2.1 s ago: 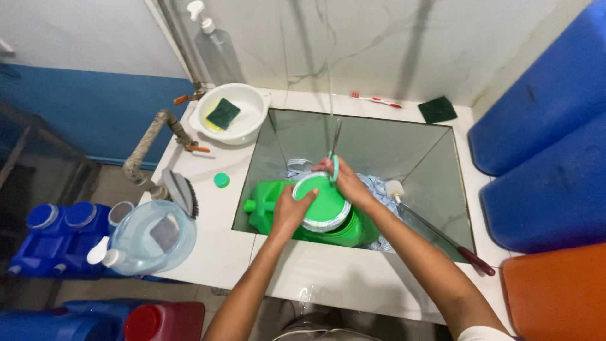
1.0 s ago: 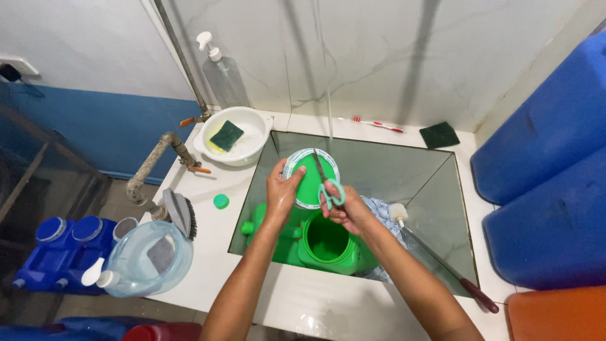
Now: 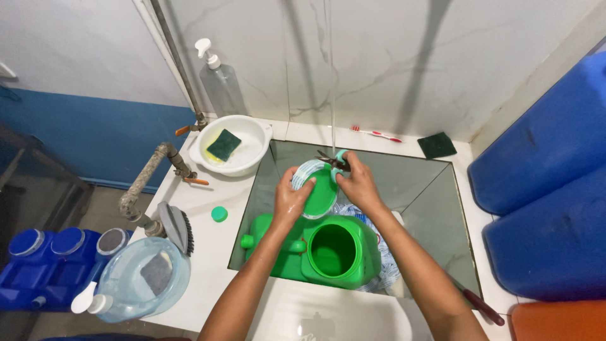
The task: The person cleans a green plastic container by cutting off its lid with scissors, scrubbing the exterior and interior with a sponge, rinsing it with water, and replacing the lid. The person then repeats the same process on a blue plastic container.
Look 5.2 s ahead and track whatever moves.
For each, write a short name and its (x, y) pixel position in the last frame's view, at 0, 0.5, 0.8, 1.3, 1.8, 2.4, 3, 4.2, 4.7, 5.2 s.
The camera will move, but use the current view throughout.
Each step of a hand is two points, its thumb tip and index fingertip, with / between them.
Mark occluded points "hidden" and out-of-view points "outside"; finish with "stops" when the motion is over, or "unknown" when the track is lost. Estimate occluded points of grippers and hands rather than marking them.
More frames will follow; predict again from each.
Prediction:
green plastic jerrycan: (312, 249) (312, 249) (312, 249) (312, 249) (312, 249) (312, 249) (312, 249) (312, 249) (314, 246) (349, 220)
large green lid: (316, 189) (309, 168) (269, 156) (268, 159) (322, 177) (272, 205) (269, 195) (247, 177) (203, 197) (203, 197)
teal-handled scissors: (335, 163) (375, 150) (363, 172) (338, 136) stops
blue-white plastic seal strip: (305, 170) (338, 180) hidden hidden hidden hidden hidden hidden hidden hidden
yellow and green sponge: (223, 146) (223, 146) (223, 146) (223, 146) (223, 146) (224, 144) (222, 135) (244, 132) (243, 125) (345, 169)
left hand: (312, 178)/(307, 171) (298, 184)/(292, 172) (263, 168)/(254, 161) (243, 152)/(252, 149) (318, 161)/(321, 161) (265, 191)/(274, 189) (256, 178)/(274, 175) (261, 181)/(258, 184) (279, 237)/(274, 217) (337, 210)/(328, 200)
right hand: (337, 174)/(342, 159) (369, 160)/(375, 157) (366, 181)/(374, 179) (346, 136)/(344, 136) (333, 146)/(329, 149) (229, 144)/(237, 130) (234, 147)/(234, 135) (249, 138)/(248, 129) (252, 133)/(250, 127) (353, 177)/(355, 175)

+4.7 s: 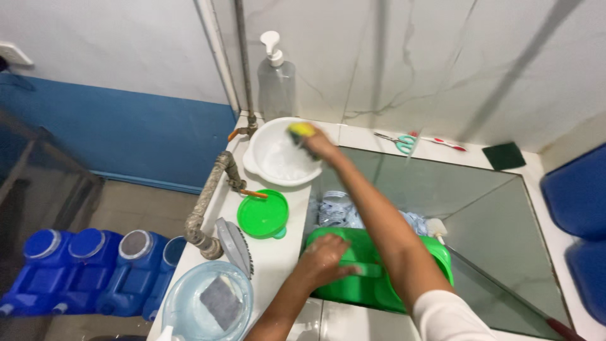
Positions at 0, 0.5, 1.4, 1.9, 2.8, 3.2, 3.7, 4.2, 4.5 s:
green plastic jerrycan: (374, 268) (409, 239) (383, 228) (372, 227) (352, 237) (353, 237) (365, 246) (407, 245) (441, 248)
yellow and green sponge: (302, 134) (436, 194) (432, 194) (400, 215) (388, 183) (369, 214) (418, 195) (460, 200) (483, 204)
left hand: (354, 268)/(345, 243) (412, 236)/(402, 224) (397, 207)/(379, 213) (373, 204)/(357, 208) (327, 217)/(313, 226) (327, 215)/(314, 225) (344, 230)/(335, 234) (428, 246)/(408, 236) (478, 225)/(483, 205)
right hand: (306, 141)/(302, 133) (428, 199)/(430, 196) (413, 203)/(418, 192) (384, 237)/(381, 228) (378, 195)/(382, 183) (356, 236)/(360, 217) (391, 219)/(399, 201) (447, 200)/(436, 200) (471, 217)/(461, 209)

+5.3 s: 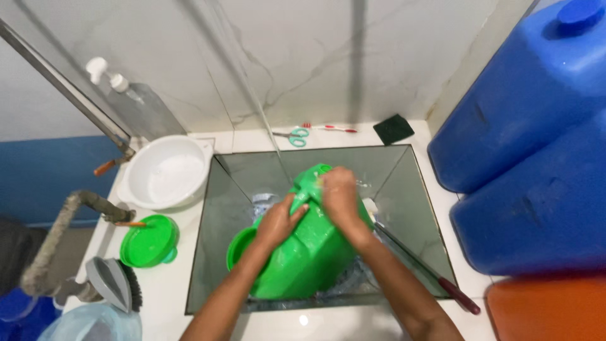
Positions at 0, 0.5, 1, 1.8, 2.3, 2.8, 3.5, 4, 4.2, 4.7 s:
green plastic jerrycan: (301, 242) (292, 246) (275, 238) (279, 234) (276, 239) (271, 236) (267, 238) (277, 236) (273, 236) (278, 234)
yellow and green sponge: (324, 179) (301, 180) (256, 207) (286, 207) (232, 213) (249, 223) (180, 181) (271, 233) (280, 188) hidden
left hand: (304, 208)/(293, 196) (283, 228)/(278, 214) (227, 208)/(227, 215) (235, 209)/(230, 215) (239, 214)/(231, 212) (235, 210)/(227, 206) (235, 213)/(227, 206) (238, 213)/(228, 207) (234, 215)/(225, 208) (231, 214)/(222, 207)
right hand: (324, 176)/(325, 177) (314, 178)/(307, 181) (265, 223)/(262, 210) (279, 217)/(284, 201) (243, 225)/(232, 213) (256, 222)/(247, 225) (174, 187)/(184, 180) (272, 239)/(269, 226) (284, 204)/(281, 194) (243, 220)/(243, 219)

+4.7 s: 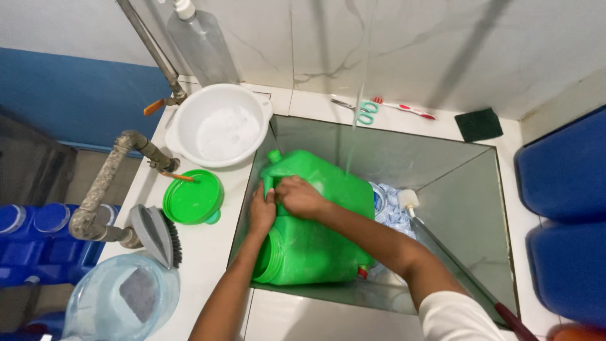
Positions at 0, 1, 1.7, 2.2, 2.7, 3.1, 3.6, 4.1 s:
green plastic jerrycan: (314, 220) (349, 226) (345, 226) (386, 267) (398, 280) (399, 286) (397, 284) (391, 274)
left hand: (270, 188)/(260, 177) (349, 199)/(334, 193) (351, 221)/(343, 209) (386, 288)/(389, 285) outside/(391, 338) outside/(384, 339) (390, 335)/(387, 330) (387, 292)/(383, 288)
right hand: (284, 198)/(283, 196) (343, 156)/(352, 161) (368, 149)/(357, 178) (415, 246)/(403, 247) (384, 240)/(372, 242) (382, 245)/(370, 247) (383, 248)/(371, 249) (399, 265)/(395, 273)

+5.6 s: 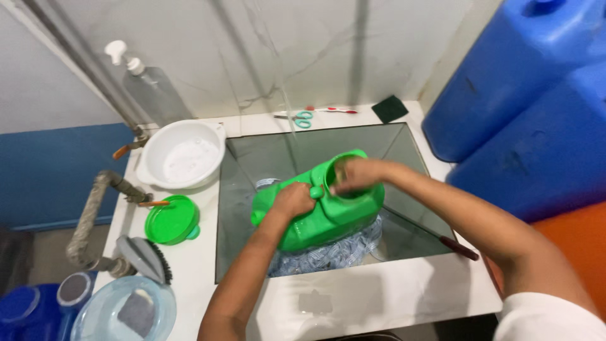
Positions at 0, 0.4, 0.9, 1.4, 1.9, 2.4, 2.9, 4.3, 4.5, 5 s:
green plastic jerrycan: (320, 204) (310, 205) (305, 206) (305, 196) (302, 191) (310, 186) (313, 186) (323, 201) (324, 202) (319, 205)
yellow and green sponge: hidden (277, 133) (252, 135) (227, 137) (190, 160) stops
long-handled bottle brush: (419, 228) (419, 228) (419, 228) (419, 228) (419, 228) (419, 228) (413, 172) (382, 203) (369, 215) (377, 198)
left hand: (312, 195)/(310, 194) (292, 187)/(290, 188) (289, 184)/(288, 185) (291, 179)/(284, 182) (287, 168)/(276, 164) (290, 170)/(275, 173) (293, 165)/(277, 169) (321, 197)/(310, 203) stops
right hand: (334, 192)/(344, 181) (279, 133)/(268, 132) (266, 144)/(286, 142) (256, 117)/(255, 122) (288, 120)/(288, 124) (403, 197)/(409, 195) (449, 144)/(448, 148) (390, 208)/(387, 219) (375, 221)/(376, 224) (363, 201)/(370, 209)

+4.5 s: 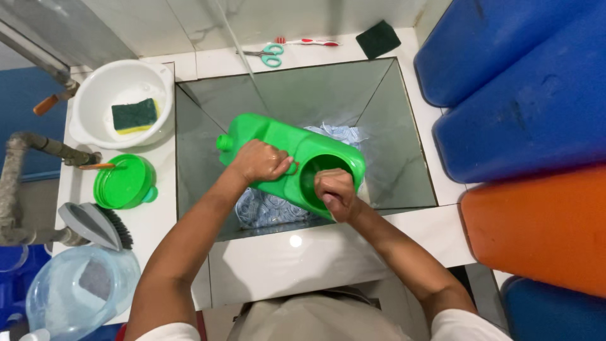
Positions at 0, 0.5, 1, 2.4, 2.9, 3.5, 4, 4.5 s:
green plastic jerrycan: (294, 166) (288, 170) (290, 166) (315, 149) (288, 158) (266, 168) (293, 142) (276, 155)
long-handled bottle brush: (328, 196) (338, 175) (342, 182) outside (389, 166) (375, 174) stops
left hand: (287, 161)/(274, 166) (289, 161)/(279, 164) (281, 159)/(272, 164) (326, 103)/(317, 122) (268, 132)/(257, 134) (238, 141)/(228, 146) (287, 114)/(275, 96) (251, 121)/(255, 134)
right hand: (335, 201)/(341, 201) (326, 174)/(336, 182) (341, 181)/(347, 186) outside (415, 170)/(414, 178) (254, 77)/(254, 84) (245, 67)/(242, 75) (261, 131)/(240, 97)

